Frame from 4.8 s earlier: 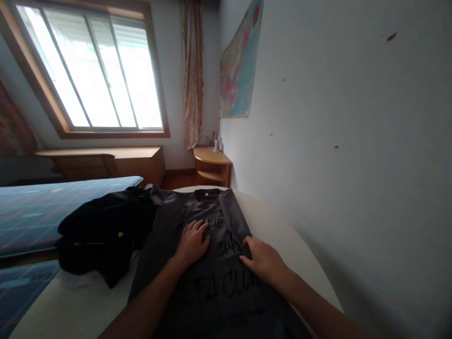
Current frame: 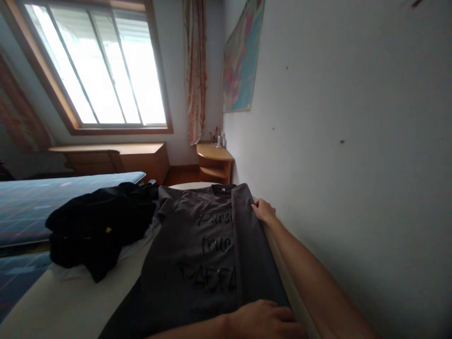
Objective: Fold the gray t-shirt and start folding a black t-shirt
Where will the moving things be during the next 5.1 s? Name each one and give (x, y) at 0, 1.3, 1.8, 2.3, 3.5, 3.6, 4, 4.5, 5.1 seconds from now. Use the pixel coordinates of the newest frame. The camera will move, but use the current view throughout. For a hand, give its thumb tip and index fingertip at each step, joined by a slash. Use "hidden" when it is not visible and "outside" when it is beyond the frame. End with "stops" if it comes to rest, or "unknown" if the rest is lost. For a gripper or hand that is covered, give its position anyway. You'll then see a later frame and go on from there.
left hand: outside (191, 265)/(192, 242) unknown
right hand: (253, 205)/(255, 206) (219, 230)/(223, 222) (218, 225)/(220, 224) (209, 233)/(210, 224) (188, 216)/(187, 210) (194, 212)/(192, 206) (204, 210)/(210, 197) (206, 198)/(208, 194) (213, 201)/(218, 193)

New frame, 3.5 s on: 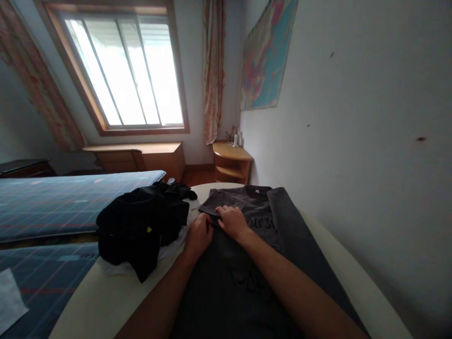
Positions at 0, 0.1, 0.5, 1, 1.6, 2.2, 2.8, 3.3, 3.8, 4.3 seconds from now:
right hand: (219, 218)/(217, 212) (225, 215)/(222, 209) (235, 213)/(239, 200) (236, 200)/(237, 196) (243, 204)/(247, 195) (239, 220)/(241, 212) (237, 215)/(237, 211) (226, 218)/(234, 208) (225, 222)/(228, 210) (221, 238)/(222, 220)

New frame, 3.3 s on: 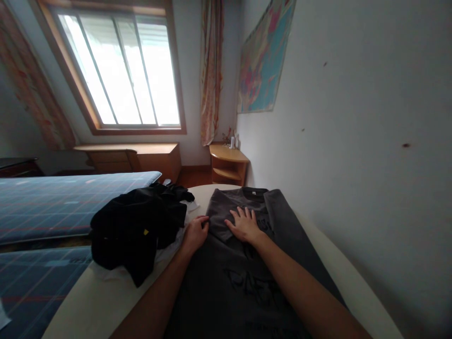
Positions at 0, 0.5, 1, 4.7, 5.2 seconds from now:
gray t-shirt with black lettering: (247, 264) (246, 264) (245, 270) (255, 302) (252, 293)
left hand: (206, 223)/(210, 218) (206, 226)/(209, 221) (206, 224)/(208, 219) (195, 326)/(205, 306) (178, 285)/(193, 270)
right hand: (224, 220)/(231, 210) (222, 224)/(226, 212) (218, 240)/(220, 222) unknown

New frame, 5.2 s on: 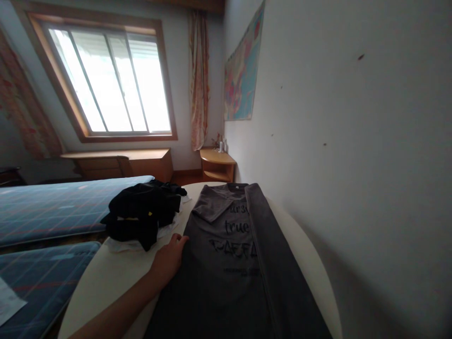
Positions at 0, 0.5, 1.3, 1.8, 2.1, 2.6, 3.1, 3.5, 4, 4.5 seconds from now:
gray t-shirt with black lettering: (232, 251) (230, 250) (228, 247) (228, 243) (229, 243) (230, 243) (234, 241) (238, 241) (238, 241) (240, 236)
left hand: (177, 249)/(188, 241) (180, 242)/(187, 235) (198, 228)/(200, 221) (198, 220)/(197, 223) (198, 209)/(197, 210) (199, 210)/(200, 205) (217, 205)/(221, 200) (225, 218)/(230, 213) (226, 230)/(228, 223) (226, 234)/(230, 230)

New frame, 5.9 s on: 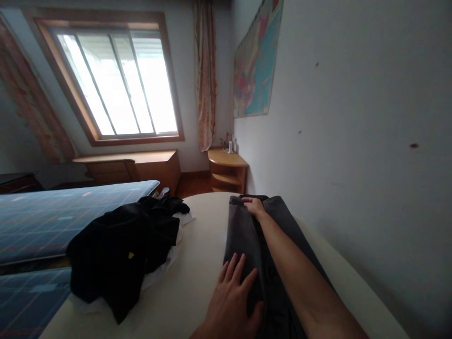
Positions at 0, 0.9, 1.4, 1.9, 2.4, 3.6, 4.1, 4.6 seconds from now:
gray t-shirt with black lettering: (264, 268) (263, 266) (262, 265) (267, 276) (269, 283) (267, 281) (264, 277) (234, 264)
left hand: (261, 308)/(259, 270) (266, 326)/(262, 310) (272, 322)/(269, 290) (272, 307)/(266, 276) (270, 307)/(265, 279) (230, 237)/(232, 229) (228, 228)/(230, 220) (203, 219)/(207, 213)
right hand: (241, 198)/(242, 199) (248, 202)/(245, 201) (234, 205)/(236, 201) (250, 218)/(250, 211) (269, 224)/(267, 219) (298, 233)/(290, 225) (288, 230)/(281, 223) (250, 220)/(249, 208)

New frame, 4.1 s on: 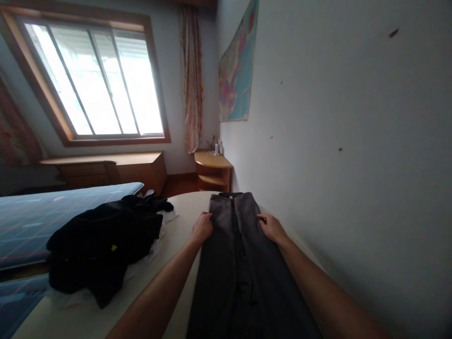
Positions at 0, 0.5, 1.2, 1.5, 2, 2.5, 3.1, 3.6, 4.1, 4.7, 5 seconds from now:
gray t-shirt with black lettering: (240, 262) (215, 254) (210, 263) (209, 272) (209, 279) (211, 282) (209, 276) (209, 266) (210, 266) (212, 273) (214, 277)
left hand: (210, 222)/(212, 215) (186, 215)/(191, 210) (197, 237)/(197, 235) (196, 284)/(191, 271) outside/(201, 312) outside outside outside outside outside (176, 293)/(182, 283)
right hand: (261, 221)/(256, 215) (230, 214)/(229, 204) (221, 237)/(221, 226) (218, 264)/(219, 245) (216, 300)/(204, 266) (212, 284)/(205, 291) (213, 269)/(207, 261) (206, 225)/(201, 224) (207, 223)/(204, 223) (213, 252)/(210, 244) (208, 298)/(205, 274)

